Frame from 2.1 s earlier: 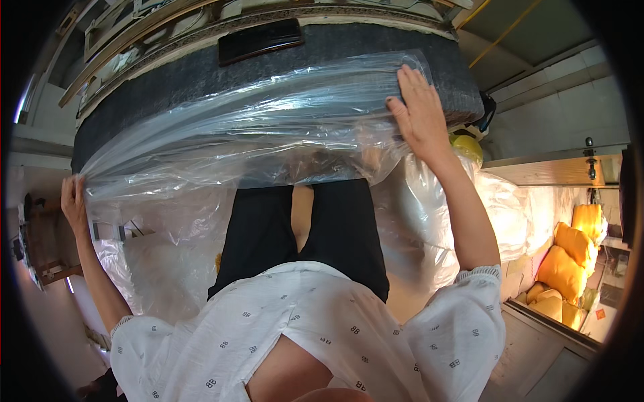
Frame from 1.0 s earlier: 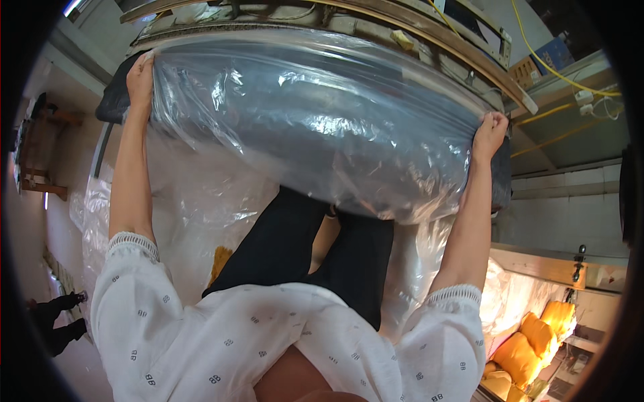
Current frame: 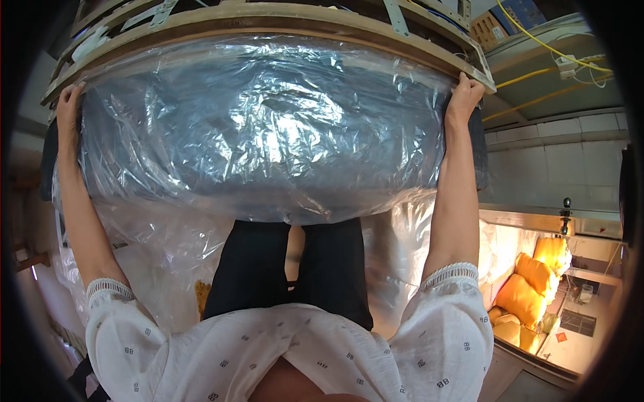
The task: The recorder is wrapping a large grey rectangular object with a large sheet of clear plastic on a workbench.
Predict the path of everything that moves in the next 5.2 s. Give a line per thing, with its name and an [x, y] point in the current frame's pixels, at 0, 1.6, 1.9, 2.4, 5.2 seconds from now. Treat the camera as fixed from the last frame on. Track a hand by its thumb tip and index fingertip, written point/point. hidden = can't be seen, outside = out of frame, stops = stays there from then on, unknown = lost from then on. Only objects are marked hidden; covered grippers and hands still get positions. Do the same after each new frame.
clear plastic sheet: [272, 126] [242, 224] [234, 224] [257, 209] hidden
left hand: [78, 85]/[78, 88] [209, 191]/[202, 178] [159, 179]/[149, 177] [218, 203]/[205, 206] [171, 322]/[170, 320]
right hand: [461, 74]/[463, 83] [311, 262]/[306, 211] [304, 261]/[302, 212] [284, 253]/[287, 201] [481, 197]/[486, 188]

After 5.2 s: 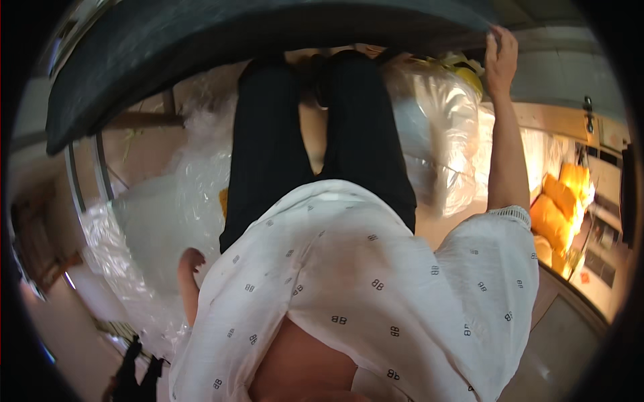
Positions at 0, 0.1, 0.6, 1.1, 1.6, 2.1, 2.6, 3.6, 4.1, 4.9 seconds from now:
clear plastic sheet: hidden hidden [422, 108] [458, 119] [500, 139] [367, 25] [217, 88] [213, 89] [325, 8] [281, 21]
left hand: [200, 258]/[200, 256] [171, 226]/[171, 229] [302, 88]/[279, 93] [414, 85]/[400, 86] [412, 158]/[413, 145] [65, 73]/[76, 63] [112, 77]/[94, 71] [74, 90]/[62, 94] [70, 103]/[58, 105] [74, 75]/[62, 87]
right hand: [493, 41]/[495, 33] [469, 56]/[470, 52] [422, 112]/[429, 121] [474, 147]/[470, 141] [524, 106]/[530, 100] outside outside [445, 85]/[447, 85] unknown

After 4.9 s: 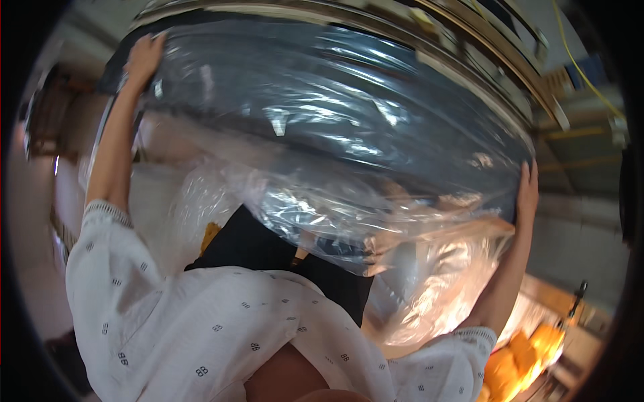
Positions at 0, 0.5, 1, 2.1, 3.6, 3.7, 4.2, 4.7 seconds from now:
clear plastic sheet: [332, 141] [292, 115] [322, 86] [201, 124] [251, 103] stops
clear plastic sheet: hidden [109, 215] [108, 220] [95, 237] [180, 192] [373, 230] [409, 319] [316, 297]
left hand: [160, 37]/[146, 36] [187, 20]/[163, 23] [120, 156]/[117, 160] [105, 206]/[109, 202] [184, 348]/[132, 321] [231, 294]/[232, 266] [434, 303]/[434, 291] [230, 176]/[237, 171]
right hand: [526, 164]/[531, 158] [487, 137]/[495, 122] [499, 129]/[508, 115] [305, 52]/[307, 18] [347, 329]/[333, 309] [411, 360]/[402, 343] [501, 381]/[509, 368] [467, 266]/[462, 259]

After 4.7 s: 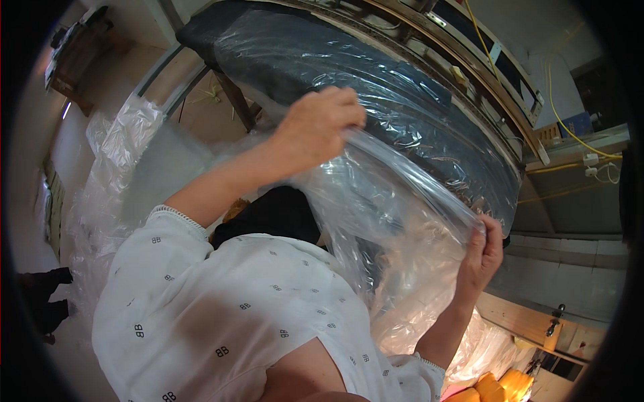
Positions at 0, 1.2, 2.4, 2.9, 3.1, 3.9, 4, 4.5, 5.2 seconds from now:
clear plastic sheet: [392, 221] [337, 172] [336, 163] [332, 146] [325, 140] [347, 159] [348, 158] [333, 189] [399, 180]
left hand: [341, 129]/[353, 125] [260, 57]/[255, 57] [254, 59]/[254, 57] [256, 37]/[257, 35] [250, 27]/[249, 28] [236, 17]/[230, 15] [231, 13]/[224, 13] [198, 14]/[193, 14] [204, 13]/[197, 14]
right hand: [480, 227]/[476, 223] [507, 213]/[503, 218] [502, 212]/[502, 220] [501, 214]/[501, 221] [503, 211]/[502, 216] [468, 217]/[466, 217] [464, 221]/[462, 223] [537, 227]/[525, 226] [554, 269]/[558, 259]

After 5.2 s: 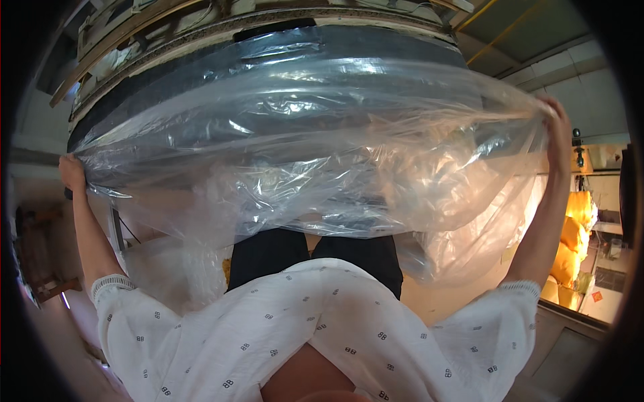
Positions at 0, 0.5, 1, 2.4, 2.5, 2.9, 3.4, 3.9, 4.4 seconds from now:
clear plastic sheet: [282, 65] [296, 92] [283, 95] [263, 119] [267, 116] [266, 108] [277, 99] [275, 101] [307, 121]
clear plastic sheet: [322, 156] [310, 148] [290, 141] [274, 137] [277, 135] [275, 126] [283, 115] [280, 118] [317, 134]
left hand: [70, 154]/[67, 159] [70, 157]/[67, 161] [63, 167]/[61, 171] [69, 137]/[69, 140] [68, 136]/[68, 139] [75, 110]/[74, 113] [71, 117]/[72, 121] [60, 129]/[63, 130] [181, 44]/[179, 34]
right hand: [550, 114]/[548, 102] [435, 86]/[441, 76] [414, 46]/[414, 47] [435, 28]/[434, 29] [435, 26]/[433, 27] [428, 21]/[431, 25] [432, 24]/[446, 30] [421, 21]/[426, 30] [457, 62]/[460, 73]

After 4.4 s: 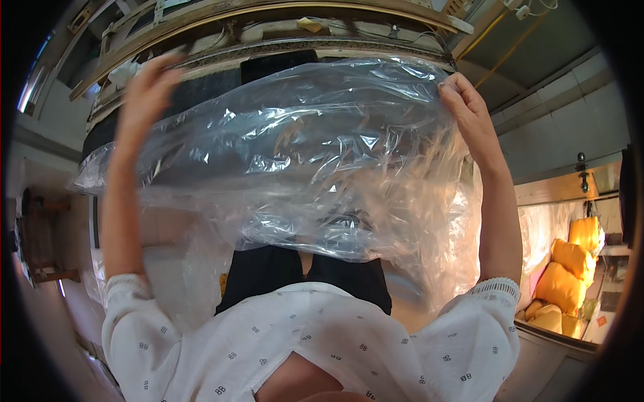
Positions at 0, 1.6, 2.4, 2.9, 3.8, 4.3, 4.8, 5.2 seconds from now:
clear plastic sheet: [297, 151] [327, 165] [261, 190] [256, 179] [274, 193] [289, 170] [287, 163] [281, 171]
clear plastic sheet: [302, 166] [335, 182] [270, 201] [263, 199] [283, 207] [293, 185] [291, 177] [286, 181]
left hand: [179, 73]/[178, 62] [89, 170]/[88, 171] [89, 153]/[88, 153] [110, 123]/[109, 127] [110, 123]/[104, 125] [86, 164]/[81, 163] [83, 165]/[80, 165] [58, 228]/[58, 224]
right hand: [443, 87]/[447, 99] [472, 105]/[473, 92] [442, 85]/[441, 70] [285, 80]/[286, 61] [560, 182]/[558, 171] [427, 130]/[434, 113] [419, 74]/[420, 76] [399, 73]/[405, 72]

